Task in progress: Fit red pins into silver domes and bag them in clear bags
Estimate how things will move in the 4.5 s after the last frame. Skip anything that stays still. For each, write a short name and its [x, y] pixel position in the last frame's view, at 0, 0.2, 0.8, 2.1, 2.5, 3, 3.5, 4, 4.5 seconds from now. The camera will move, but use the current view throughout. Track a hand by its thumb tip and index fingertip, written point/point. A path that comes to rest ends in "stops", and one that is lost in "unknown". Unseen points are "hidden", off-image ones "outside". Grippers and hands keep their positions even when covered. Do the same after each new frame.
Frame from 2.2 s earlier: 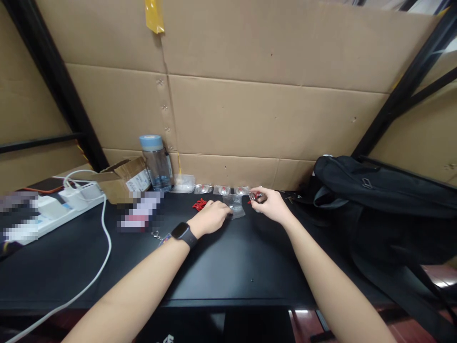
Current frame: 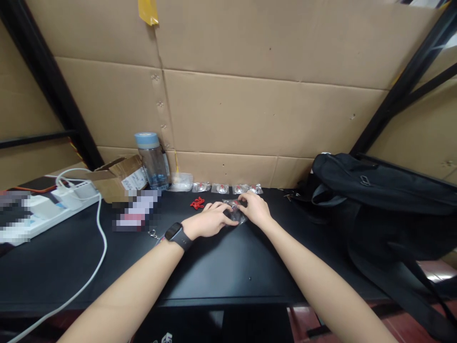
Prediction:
clear plastic bag: [236, 212] [234, 212] [235, 202] [233, 204] [240, 188] [236, 188] hidden hidden hidden
pair of silver domes with red pins: [235, 209] [233, 207] [235, 206] [233, 204] [239, 188] [236, 188] hidden hidden hidden
left hand: [225, 223]/[239, 227] [222, 218]/[234, 224] [227, 209]/[225, 210] [228, 207]/[227, 206] [210, 199]/[214, 193] [199, 201]/[202, 200] [202, 197]/[202, 201] [221, 201]/[222, 202] [222, 202]/[221, 205]
right hand: [239, 206]/[239, 202] [237, 207]/[235, 202] [243, 205]/[245, 207] [236, 210]/[234, 202] [240, 192]/[242, 186] [239, 188]/[241, 183] [255, 210]/[251, 200] [258, 208]/[255, 200] [259, 211]/[255, 201]

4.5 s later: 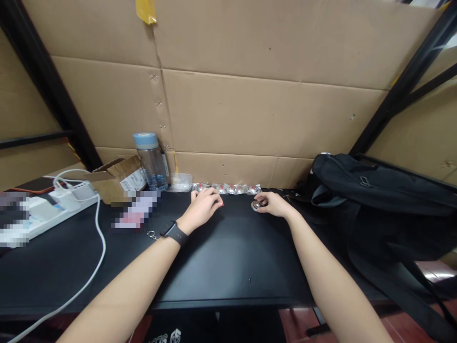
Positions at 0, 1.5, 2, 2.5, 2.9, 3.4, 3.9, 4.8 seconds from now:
silver dome: [256, 205] [230, 204] [235, 215] [234, 220] stops
red pin: [221, 203] [229, 204] [233, 211] [234, 218] stops
silver dome: hidden hidden hidden [255, 206] [257, 204] [255, 198] [231, 197] [229, 200]
red pin: hidden hidden hidden hidden hidden [209, 197] [225, 198] [227, 200]
left hand: [222, 203]/[220, 206] [232, 207]/[232, 211] [233, 215]/[236, 213] [195, 209]/[202, 205] [200, 208]/[201, 209] [209, 197]/[209, 199] [228, 202]/[228, 202] [226, 200]/[227, 200]
right hand: [258, 212]/[255, 201] [234, 207]/[233, 208] [236, 209]/[235, 210] [253, 214]/[247, 202] [257, 211]/[253, 205] [255, 205]/[252, 195] [233, 206]/[233, 191] [229, 207]/[232, 203]

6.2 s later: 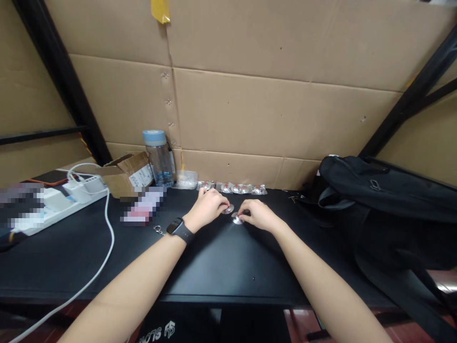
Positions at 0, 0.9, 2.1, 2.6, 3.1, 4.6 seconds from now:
silver dome: [237, 219] [236, 198] [239, 200] [240, 199] [249, 195] [252, 213]
red pin: [239, 215] [240, 197] hidden hidden hidden hidden
silver dome: [228, 209] [232, 198] [238, 200] [239, 199] [248, 195] [250, 214]
red pin: [226, 206] [229, 197] [233, 199] [235, 198] [244, 194] hidden
clear plastic bag: hidden hidden hidden [181, 181] [235, 203] [235, 207]
left hand: [227, 205]/[228, 209] [230, 198]/[229, 199] [185, 191]/[187, 185] [183, 184]/[182, 186] [235, 208]/[237, 210] [234, 230]/[248, 226]
right hand: [241, 217]/[239, 217] [240, 198]/[239, 198] [243, 200]/[239, 192] [244, 197]/[241, 190] [249, 196]/[249, 186] [249, 223]/[246, 212]

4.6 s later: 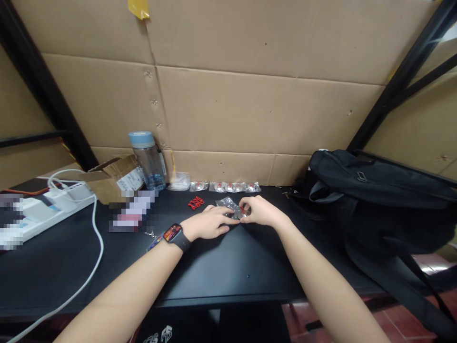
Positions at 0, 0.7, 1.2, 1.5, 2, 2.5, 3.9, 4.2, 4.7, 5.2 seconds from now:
silver dome: [246, 211] [235, 210] hidden hidden hidden hidden hidden hidden hidden hidden
silver dome: [244, 212] [234, 212] hidden hidden hidden hidden hidden hidden hidden hidden
silver dome: hidden hidden hidden hidden hidden hidden hidden [254, 202] [254, 202] [236, 195]
left hand: [228, 229]/[242, 224] [228, 228]/[240, 224] [224, 226]/[236, 225] [219, 215]/[232, 207] [223, 206]/[221, 207] [223, 206]/[225, 205] [205, 186]/[201, 183] [201, 194]/[201, 197] [203, 200]/[202, 203] [220, 198]/[217, 199]
right hand: [243, 222]/[240, 210] [237, 215]/[234, 201] [234, 206]/[232, 197] [241, 204]/[238, 201] [238, 205]/[240, 206] [241, 210]/[233, 208] [252, 197]/[249, 194] [255, 209]/[250, 199] [255, 208]/[250, 200] [238, 203]/[236, 192]

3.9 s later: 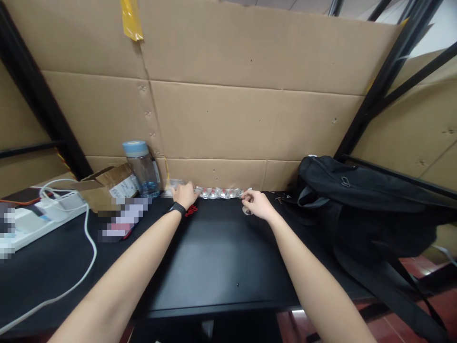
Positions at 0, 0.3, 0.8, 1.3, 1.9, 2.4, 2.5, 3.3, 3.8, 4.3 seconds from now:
silver dome: hidden [248, 208] [247, 208] [225, 202] [215, 204] [214, 205] [214, 205] [217, 213] [220, 221] [222, 223]
red pin: hidden hidden hidden [208, 204] [214, 206] [212, 205] [213, 205] [219, 211] [220, 217] [221, 218]
left hand: [199, 193]/[195, 190] [194, 201]/[195, 204] [196, 207]/[195, 210] [212, 205]/[209, 206] [218, 207]/[218, 206] [217, 207]/[217, 208] [216, 206]/[217, 208] [213, 204]/[217, 203] [218, 219]/[222, 210] [186, 216]/[188, 212]
right hand: [244, 203]/[242, 201] [248, 215]/[243, 205] [248, 214]/[243, 206] [229, 210]/[227, 199] [220, 213]/[221, 198] [216, 215]/[219, 201] [217, 214]/[221, 203] [225, 211]/[224, 213] [228, 214]/[227, 216] [247, 216]/[242, 206]

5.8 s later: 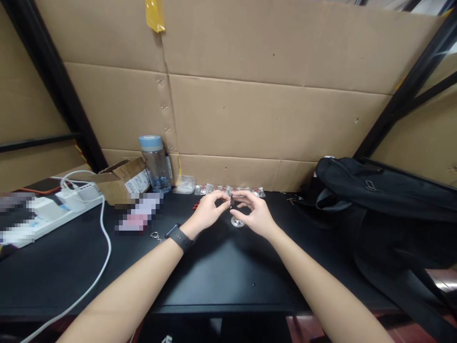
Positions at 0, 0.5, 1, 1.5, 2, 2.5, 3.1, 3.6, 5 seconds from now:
silver dome: [237, 222] [237, 222] [237, 222] [237, 222] [237, 222] [236, 222] [238, 223] [240, 202] [234, 206]
red pin: [236, 217] [236, 217] [236, 217] [236, 217] [236, 217] [236, 216] [239, 219] [243, 201] [237, 206]
silver dome: [232, 201] [233, 200] [233, 201] [230, 198] [233, 205] [227, 220] [225, 225] [228, 210] [232, 206]
red pin: [229, 201] [231, 200] [232, 201] [233, 200] [229, 208] [227, 215] [225, 221] [226, 207] [229, 206]
left hand: [231, 203]/[230, 204] [230, 202]/[232, 203] [232, 203]/[233, 202] [233, 201]/[223, 194] [231, 205]/[233, 210] [224, 217]/[224, 219] [225, 220]/[223, 225] [225, 207]/[225, 207] [232, 206]/[231, 207]
right hand: [233, 213]/[233, 196] [233, 210]/[238, 201] [233, 210]/[238, 204] [237, 205]/[232, 200] [236, 206]/[233, 208] [238, 217]/[233, 208] [243, 220]/[237, 220] [244, 202]/[244, 202] [237, 203]/[234, 198]

